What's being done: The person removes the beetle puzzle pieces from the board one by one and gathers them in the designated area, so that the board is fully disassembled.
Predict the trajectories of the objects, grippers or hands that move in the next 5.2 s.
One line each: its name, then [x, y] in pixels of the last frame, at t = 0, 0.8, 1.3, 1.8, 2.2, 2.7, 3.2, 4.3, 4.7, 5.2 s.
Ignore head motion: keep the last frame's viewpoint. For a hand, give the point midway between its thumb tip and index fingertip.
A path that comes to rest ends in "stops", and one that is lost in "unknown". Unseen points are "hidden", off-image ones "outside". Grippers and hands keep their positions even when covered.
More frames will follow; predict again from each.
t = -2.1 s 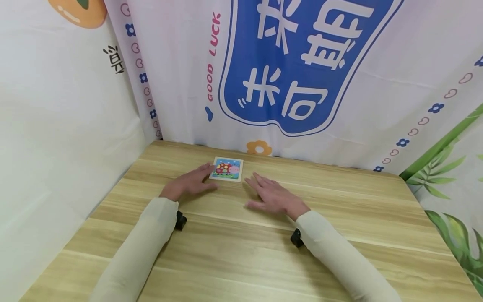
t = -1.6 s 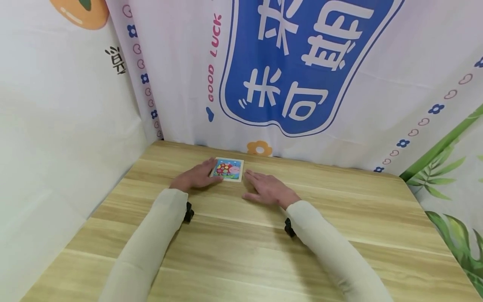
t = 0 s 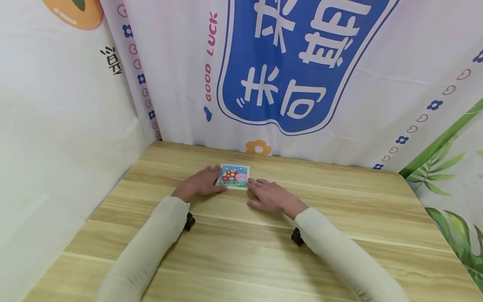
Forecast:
square wooden puzzle board: [234, 177] [255, 196] [260, 200] stops
blue corner puzzle piece: [243, 170] [265, 189] [269, 193] stops
blue and red edge puzzle piece: [235, 170] [256, 188] [260, 192] stops
blue corner puzzle piece with yellow tab: [226, 169] [247, 187] [251, 190] stops
pink beetle face puzzle piece: [241, 177] [264, 197] [268, 201] stops
left hand: [218, 177] [236, 196] [240, 201] [251, 203] [256, 211] stops
right hand: [240, 192] [266, 213] [271, 218] [271, 198] [266, 194] [265, 196] [265, 195] [268, 190] stops

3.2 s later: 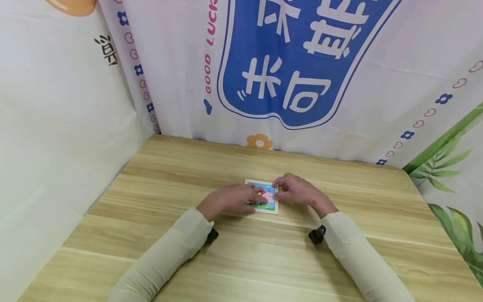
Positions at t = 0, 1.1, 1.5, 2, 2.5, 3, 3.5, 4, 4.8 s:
blue corner puzzle piece: [270, 189] [270, 189] [270, 189] [270, 188] [270, 187] [270, 187] [269, 189] [271, 187] [313, 186]
right hand: [266, 191] [269, 186] [269, 187] [266, 186] [266, 185] [266, 184] [264, 187] [268, 185] [308, 182]

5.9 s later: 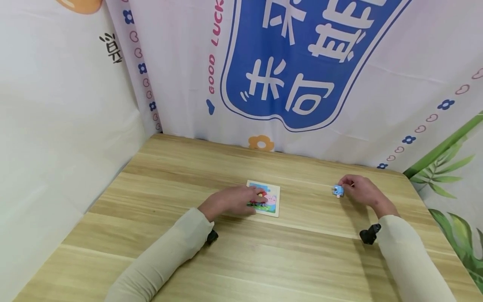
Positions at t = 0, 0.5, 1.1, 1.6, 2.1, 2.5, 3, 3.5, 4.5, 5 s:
right hand: [333, 186] [335, 185] [335, 186] [330, 184] [291, 186] [268, 189] [264, 192] [264, 192] [262, 189] [261, 187]

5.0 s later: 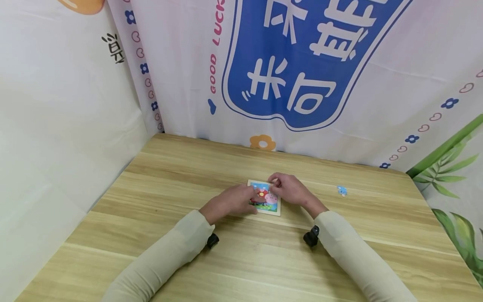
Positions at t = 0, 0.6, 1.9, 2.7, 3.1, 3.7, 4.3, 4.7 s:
blue and red edge puzzle piece: [265, 187] [264, 186] [270, 186] [296, 187] [308, 185] [318, 186] stops
right hand: [263, 186] [261, 189] [268, 183] [294, 183] [306, 182] [315, 182] stops

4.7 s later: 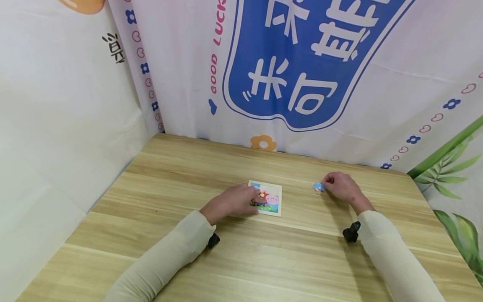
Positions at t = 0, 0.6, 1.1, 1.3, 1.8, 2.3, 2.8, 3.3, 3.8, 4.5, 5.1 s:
blue corner puzzle piece with yellow tab: [256, 185] [256, 185] [256, 185] [256, 185] [256, 185] [256, 185] [256, 185] [256, 185] [254, 187] [257, 185] [278, 185]
right hand: [315, 184] [315, 183] [294, 182] [281, 186] [262, 190] [255, 191] [255, 191] [254, 190] [251, 191] [255, 189] [275, 188]

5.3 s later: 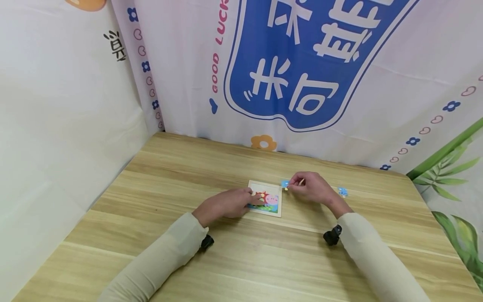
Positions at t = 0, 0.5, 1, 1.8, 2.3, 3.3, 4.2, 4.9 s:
blue corner puzzle piece with yellow tab: [285, 185] [296, 187] [297, 187] hidden hidden hidden hidden hidden
right hand: [283, 187] [293, 189] [293, 191] [284, 192] [271, 199] [269, 201] [270, 196] [271, 194]

